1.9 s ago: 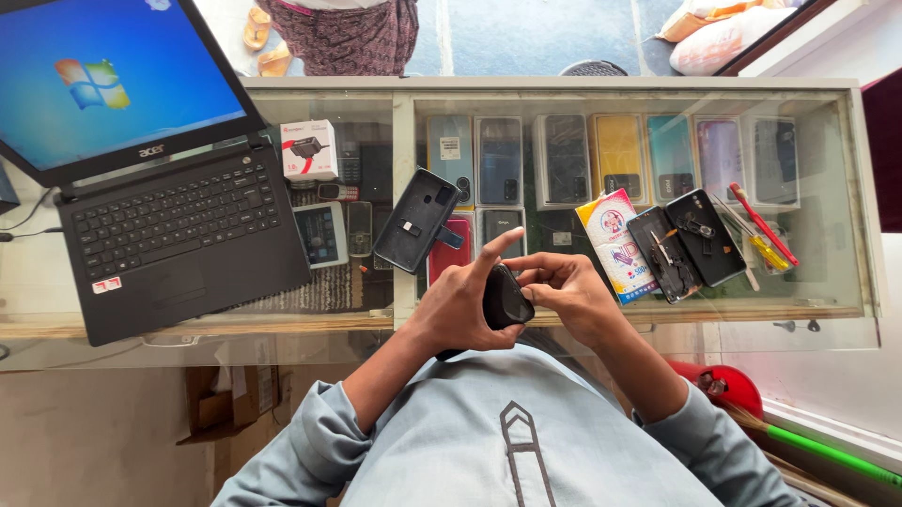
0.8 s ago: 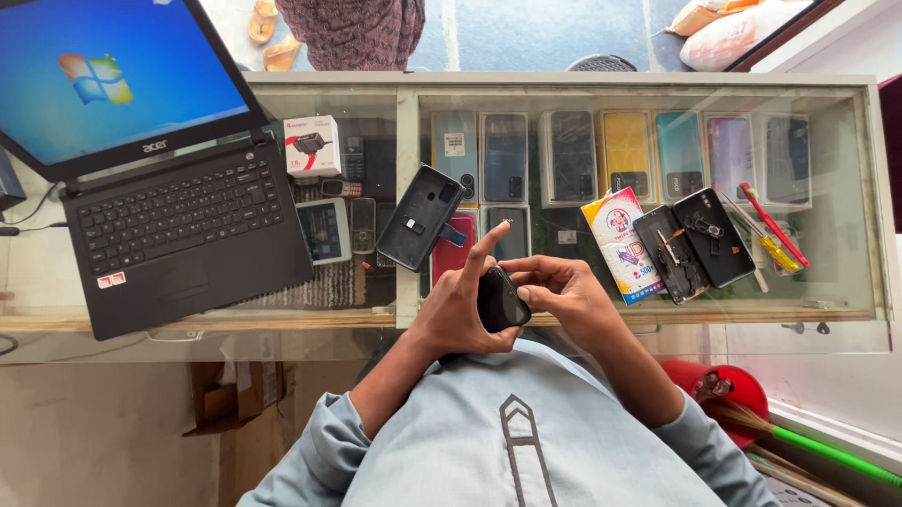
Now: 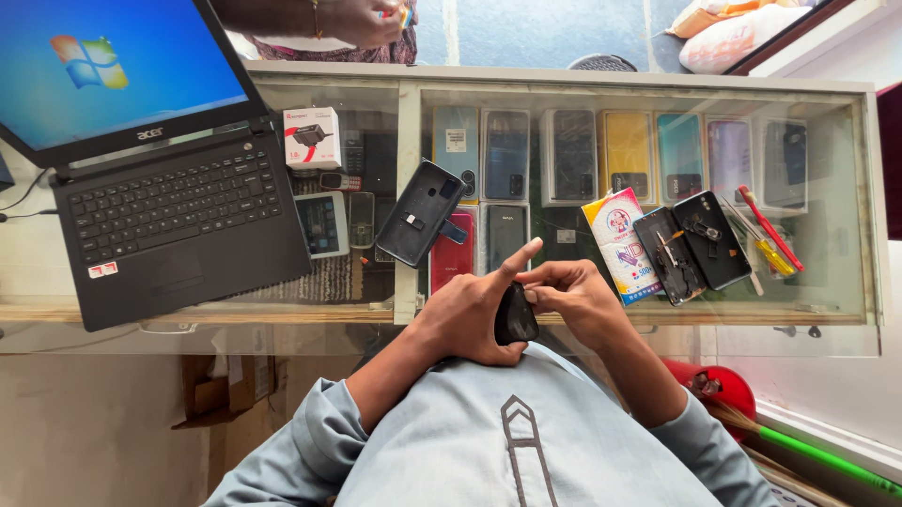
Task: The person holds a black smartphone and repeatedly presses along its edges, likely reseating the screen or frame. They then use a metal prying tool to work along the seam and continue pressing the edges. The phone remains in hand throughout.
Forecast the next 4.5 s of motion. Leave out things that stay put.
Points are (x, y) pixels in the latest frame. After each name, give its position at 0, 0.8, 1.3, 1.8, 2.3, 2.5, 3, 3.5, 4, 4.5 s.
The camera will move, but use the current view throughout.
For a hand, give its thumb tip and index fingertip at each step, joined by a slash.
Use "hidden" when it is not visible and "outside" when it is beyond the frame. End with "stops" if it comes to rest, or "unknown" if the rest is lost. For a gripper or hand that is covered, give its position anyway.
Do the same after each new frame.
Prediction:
black smartphone: (513, 314) (521, 320) (531, 334) (516, 296) (507, 222) (483, 227) (480, 233) (487, 239) (488, 242) (489, 248)
left hand: (519, 345)/(530, 231) (525, 350)/(547, 241) (529, 365)/(563, 259) (523, 327)/(540, 211) (480, 223)/(441, 197) (491, 211)/(463, 194) (495, 220)/(466, 193) (503, 229)/(475, 197) (509, 236)/(474, 197) (513, 241)/(478, 205)
right hand: (527, 290)/(518, 282) (530, 277)/(523, 283) (511, 284)/(528, 291) (521, 283)/(517, 258) (549, 254)/(561, 236) (518, 274)/(528, 255) (525, 283)/(516, 262) (522, 288)/(513, 270) (520, 294)/(511, 269) (517, 288)/(512, 279)

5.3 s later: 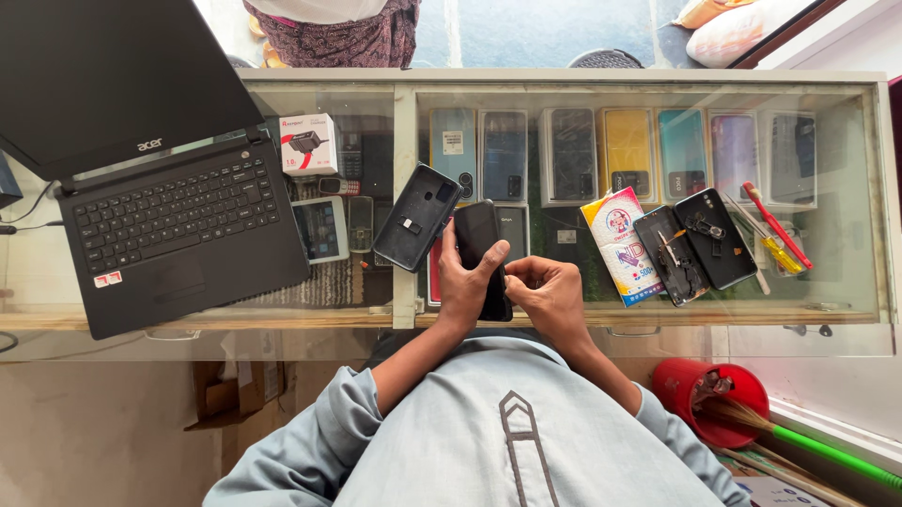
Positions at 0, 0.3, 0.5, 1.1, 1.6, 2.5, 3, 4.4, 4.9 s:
left hand: (505, 244)/(466, 214) (511, 252)/(485, 222) (502, 240)/(486, 226) (496, 237)/(486, 221) (499, 242)/(489, 224) (506, 236)/(494, 215) (522, 259)/(493, 219) (490, 252)/(517, 242) (465, 232)/(543, 228)
right hand: (508, 279)/(503, 276) (509, 278)/(501, 261) (501, 270)/(495, 255) (499, 252)/(499, 217) (500, 244)/(502, 201) (505, 219)/(500, 193) (517, 214)/(507, 209) (607, 300)/(600, 310) outside

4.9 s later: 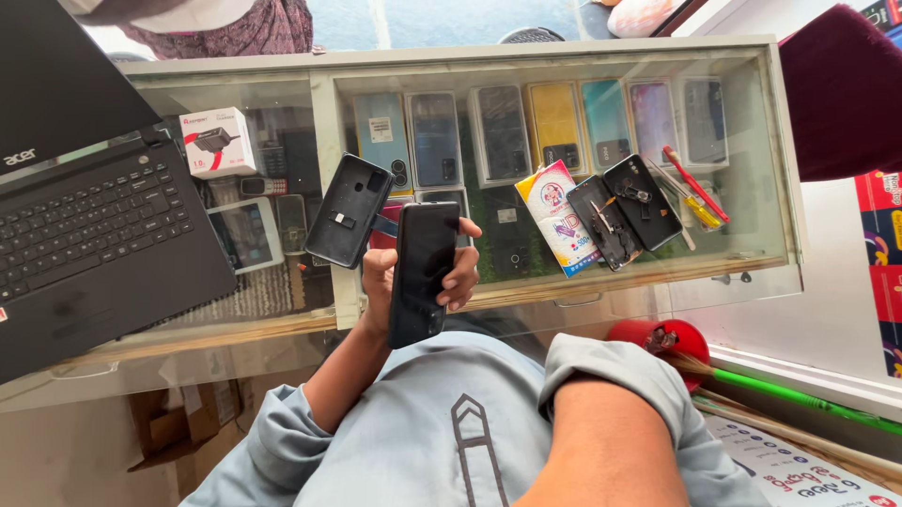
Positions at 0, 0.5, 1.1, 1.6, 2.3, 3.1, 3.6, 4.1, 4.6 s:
black smartphone: (423, 273) (437, 260) (432, 243) (431, 249) (441, 256) stops
left hand: (392, 246)/(478, 230) (441, 268)/(473, 225) (466, 266)/(433, 215) (467, 264)/(427, 217) (457, 277)/(439, 222) (455, 281)/(439, 228) stops

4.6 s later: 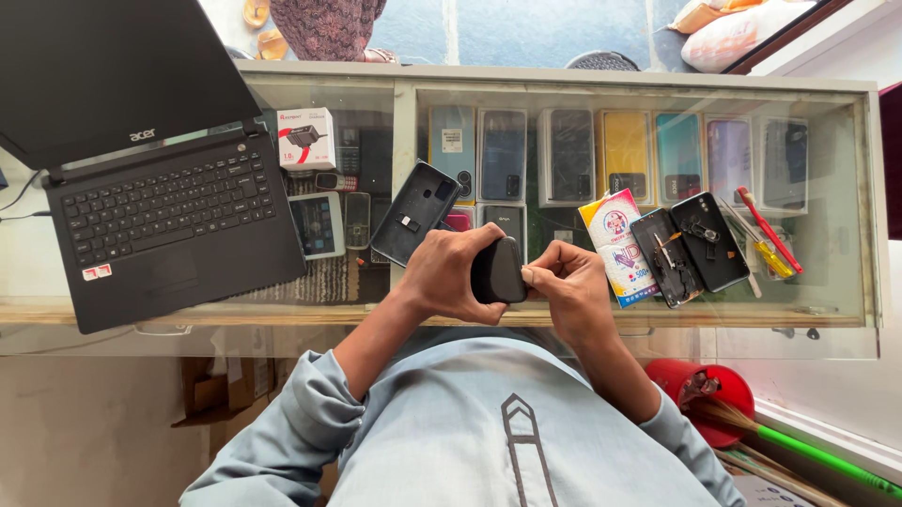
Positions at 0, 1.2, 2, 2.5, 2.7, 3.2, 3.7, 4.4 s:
black smartphone: (498, 272) (487, 281) (484, 256) (488, 243) (494, 242) (494, 241) (485, 241) (481, 252)
left hand: (501, 299)/(498, 244) (488, 309)/(488, 256) (495, 219)/(484, 215) (488, 210)/(443, 183) (508, 225)/(455, 179) (518, 259)/(458, 183) (500, 248)/(444, 196) (496, 253)/(441, 206)
right hand: (526, 270)/(533, 274) (515, 268)/(526, 274) (522, 286)/(519, 248) (529, 308)/(523, 266) (535, 303)/(530, 262) (534, 297)/(552, 267) (529, 290)/(542, 258) (526, 295)/(519, 263)

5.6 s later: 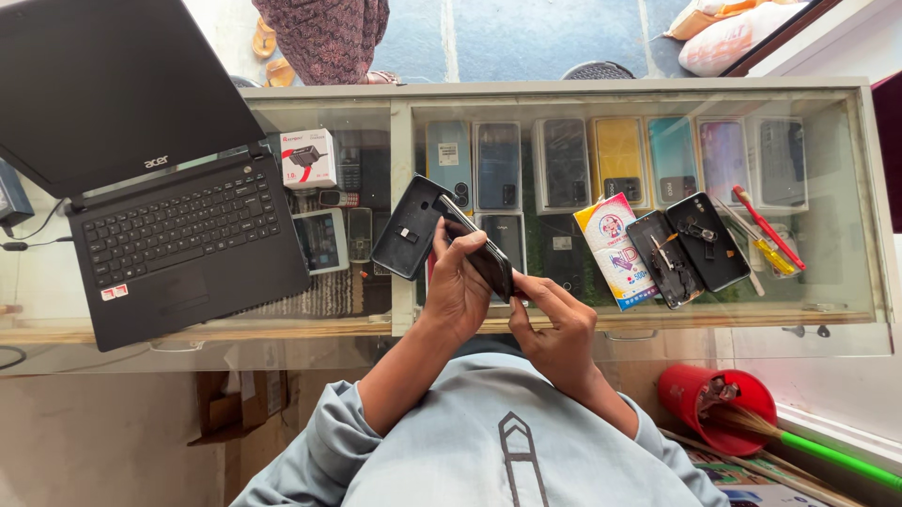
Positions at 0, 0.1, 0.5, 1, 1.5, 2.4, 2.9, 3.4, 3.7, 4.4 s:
black smartphone: (478, 249) (477, 248) (474, 252) (471, 255) (468, 256) (468, 270) (470, 274) (478, 274) (472, 277) (479, 301)
left hand: (477, 235)/(455, 211) (478, 244)/(444, 209) (487, 253)/(434, 197) (485, 259)/(430, 199) (484, 258)/(430, 198) (443, 240)/(449, 234) (435, 246)/(446, 245) (456, 252)/(454, 231) (491, 273)/(434, 221) (505, 288)/(468, 228)
right hand: (517, 298)/(515, 268) (518, 301)/(517, 271) (528, 311)/(522, 280) (521, 316)/(510, 283) (519, 312)/(508, 282) (520, 305)/(510, 289) (520, 303)/(506, 291) (529, 311)/(514, 287) (521, 328)/(508, 289) (531, 286)/(526, 244)

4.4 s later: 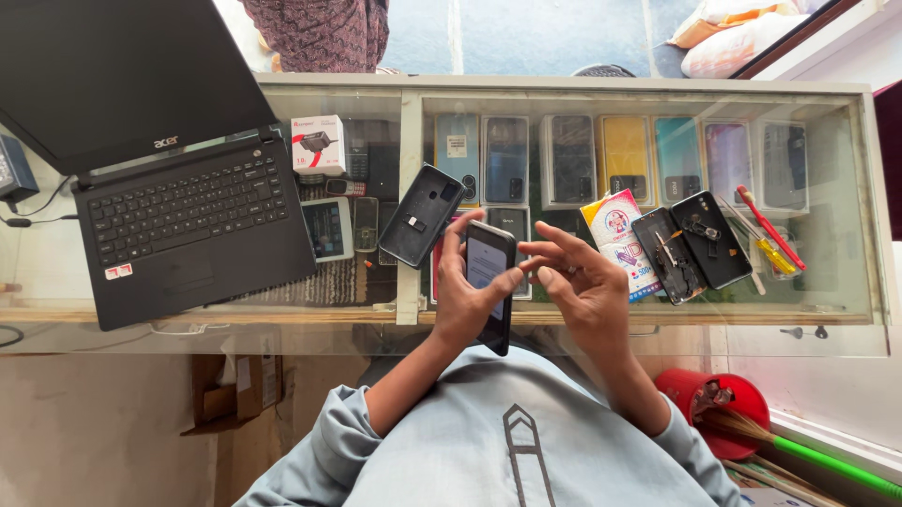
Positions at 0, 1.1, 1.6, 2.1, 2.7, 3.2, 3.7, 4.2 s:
black smartphone: (489, 286) (491, 290) (490, 290) (493, 301) (504, 317) (501, 305) stops
left hand: (517, 273)/(480, 214) (524, 303)/(487, 264) (522, 301)/(487, 269) (523, 322)/(486, 284) (525, 341)/(497, 297) (520, 326)/(490, 286) stops
right hand: (542, 273)/(538, 230) (527, 302)/(522, 296) (524, 304)/(530, 304) (526, 317)/(529, 313) (524, 327)/(537, 327) (523, 306)/(523, 293) (524, 284)/(525, 291) (524, 280)/(530, 290)

